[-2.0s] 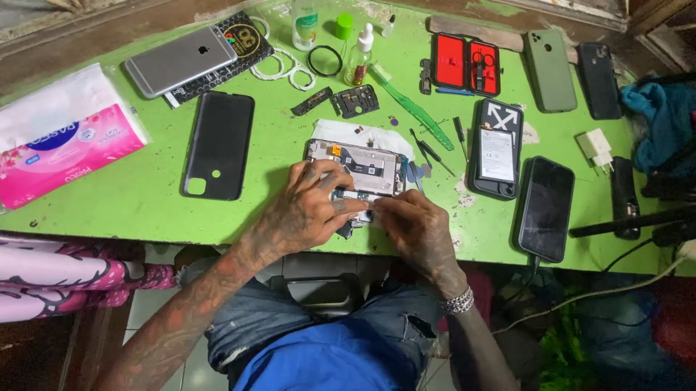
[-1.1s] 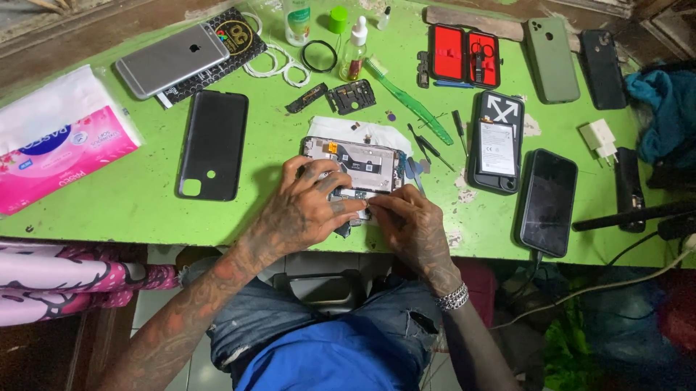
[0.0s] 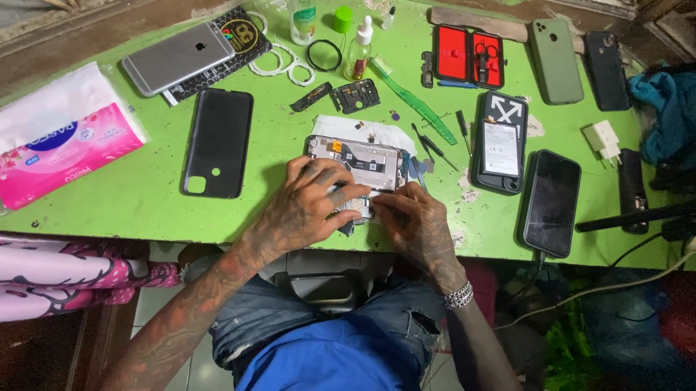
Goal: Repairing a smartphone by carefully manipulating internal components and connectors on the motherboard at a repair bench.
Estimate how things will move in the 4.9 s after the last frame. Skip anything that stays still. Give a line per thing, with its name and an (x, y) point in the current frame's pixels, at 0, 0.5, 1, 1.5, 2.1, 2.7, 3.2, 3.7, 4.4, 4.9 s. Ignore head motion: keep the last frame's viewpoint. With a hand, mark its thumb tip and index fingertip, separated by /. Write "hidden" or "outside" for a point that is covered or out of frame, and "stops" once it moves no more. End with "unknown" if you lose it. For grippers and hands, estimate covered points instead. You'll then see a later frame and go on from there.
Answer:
left hand: (363, 215)/(363, 193) (361, 216)/(361, 196) (361, 216)/(359, 196) (360, 217)/(356, 198) (361, 217)/(354, 205) (364, 217)/(354, 205) (363, 215)/(356, 204) (365, 216)/(364, 197) (363, 216)/(359, 204) (366, 213)/(355, 204)

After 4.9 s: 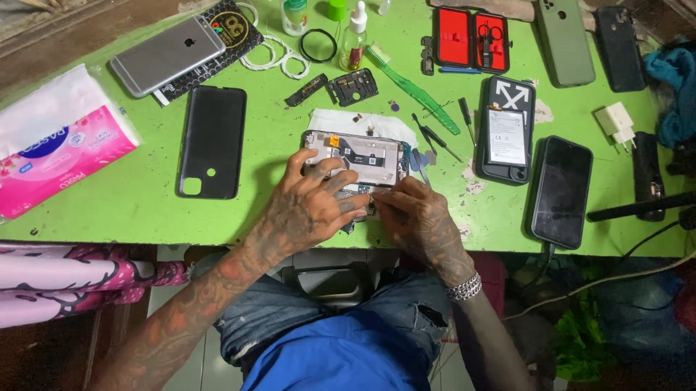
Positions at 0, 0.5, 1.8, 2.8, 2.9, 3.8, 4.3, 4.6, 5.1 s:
left hand: (365, 210)/(353, 201) (366, 211)/(354, 200) (365, 213)/(358, 190) (364, 212)/(352, 200) (367, 213)/(353, 200) (369, 214)/(358, 198) (365, 213)/(356, 182) (361, 213)/(349, 186) (353, 213)/(345, 193)
right hand: (378, 204)/(375, 200) (379, 206)/(373, 198) (378, 205)/(372, 195) (377, 204)/(370, 196) (378, 204)/(370, 195) (377, 212)/(373, 195) (374, 204)/(369, 192) (369, 202)/(370, 195) (385, 199)/(389, 191)

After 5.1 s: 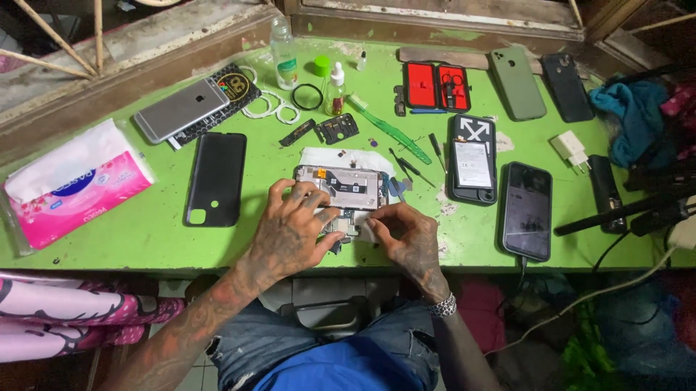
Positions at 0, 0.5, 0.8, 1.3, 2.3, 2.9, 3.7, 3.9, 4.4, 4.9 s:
small blue phone motherboard: (341, 223) (340, 228) (343, 202) (338, 196) (335, 198) stops
left hand: (340, 234)/(332, 217) (341, 234)/(339, 226) (342, 209)/(342, 196) (340, 202)/(342, 188) (349, 205)/(350, 179) (349, 203)/(352, 180) (346, 205)/(346, 188) (345, 205)/(343, 188) (342, 206)/(339, 188) (346, 202)/(343, 183)
right hand: (367, 220)/(370, 213) (368, 218)/(366, 210) (368, 211)/(369, 196) (365, 201)/(372, 183) (357, 201)/(368, 179) (357, 202)/(371, 183) (354, 208)/(366, 187) (351, 206)/(356, 192) (349, 207)/(352, 196) (355, 205)/(358, 190)

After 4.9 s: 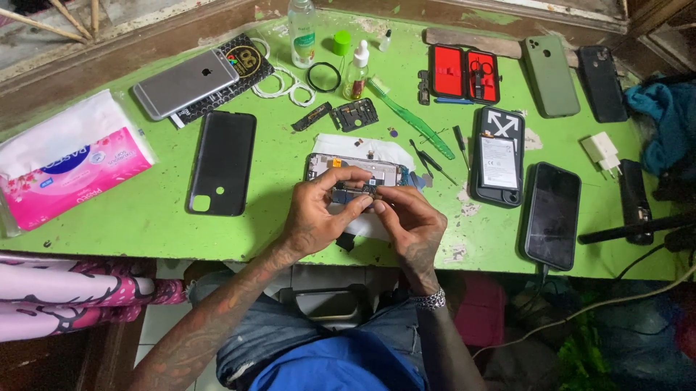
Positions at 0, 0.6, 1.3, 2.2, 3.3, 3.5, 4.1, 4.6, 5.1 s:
left hand: (368, 200)/(366, 178) (367, 198)/(366, 180) (360, 199)/(364, 168) (347, 208)/(355, 175) (352, 223)/(361, 185) (349, 222)/(358, 187) (348, 218)/(357, 187) (346, 212)/(352, 187) (349, 206)/(350, 187)
right hand: (375, 202)/(380, 186) (370, 203)/(375, 187) (375, 197)/(383, 177) (381, 153)/(378, 149) stops

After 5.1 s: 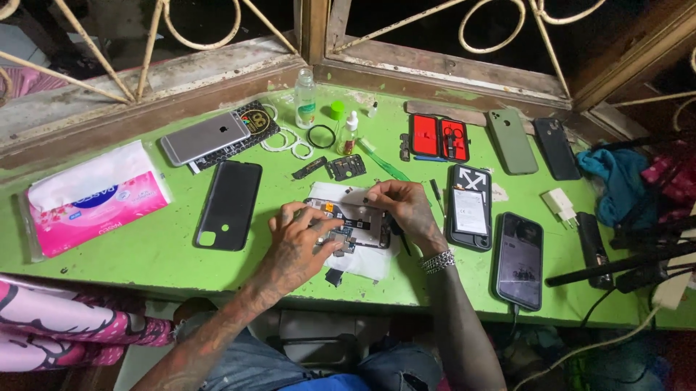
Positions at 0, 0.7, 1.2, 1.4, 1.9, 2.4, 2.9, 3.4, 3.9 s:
left hand: (337, 244)/(338, 228) (352, 216)/(353, 199) (349, 206)/(352, 197) (348, 205)/(350, 196) (349, 203)/(351, 195) (353, 205)/(352, 197) (341, 197)/(339, 192) (336, 180)/(334, 176) (353, 223)/(350, 223)
right hand: (362, 197)/(362, 195) (360, 198)/(364, 189) (362, 194)/(358, 181) (361, 194)/(358, 180) (356, 201)/(356, 189) (353, 198)/(352, 196) (357, 167)/(366, 160) (333, 132)/(351, 115) (345, 137)/(358, 120)

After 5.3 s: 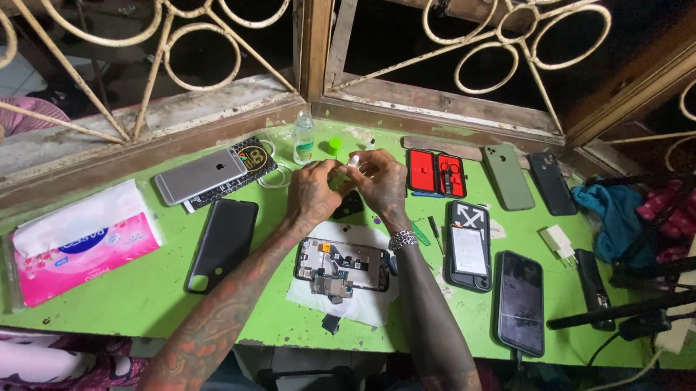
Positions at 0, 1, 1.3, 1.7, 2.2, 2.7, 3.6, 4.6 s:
white dropper cap with pipette: (353, 162) (414, 174) (404, 234) (377, 244) (375, 245) (393, 232) (369, 148) (356, 174)
left hand: (354, 182)/(339, 171) (352, 192)/(343, 171) (340, 209)/(345, 204) (333, 228)/(339, 225) (331, 228)/(335, 226) (331, 228)/(335, 225) (353, 195)/(337, 166) (344, 188)/(343, 167)
right hand: (342, 170)/(353, 157) (398, 174)/(416, 160) (390, 234)/(405, 219) (367, 246)/(380, 226) (363, 247)/(378, 228) (380, 231)/(395, 216) (360, 148)/(378, 129) (345, 178)/(354, 167)

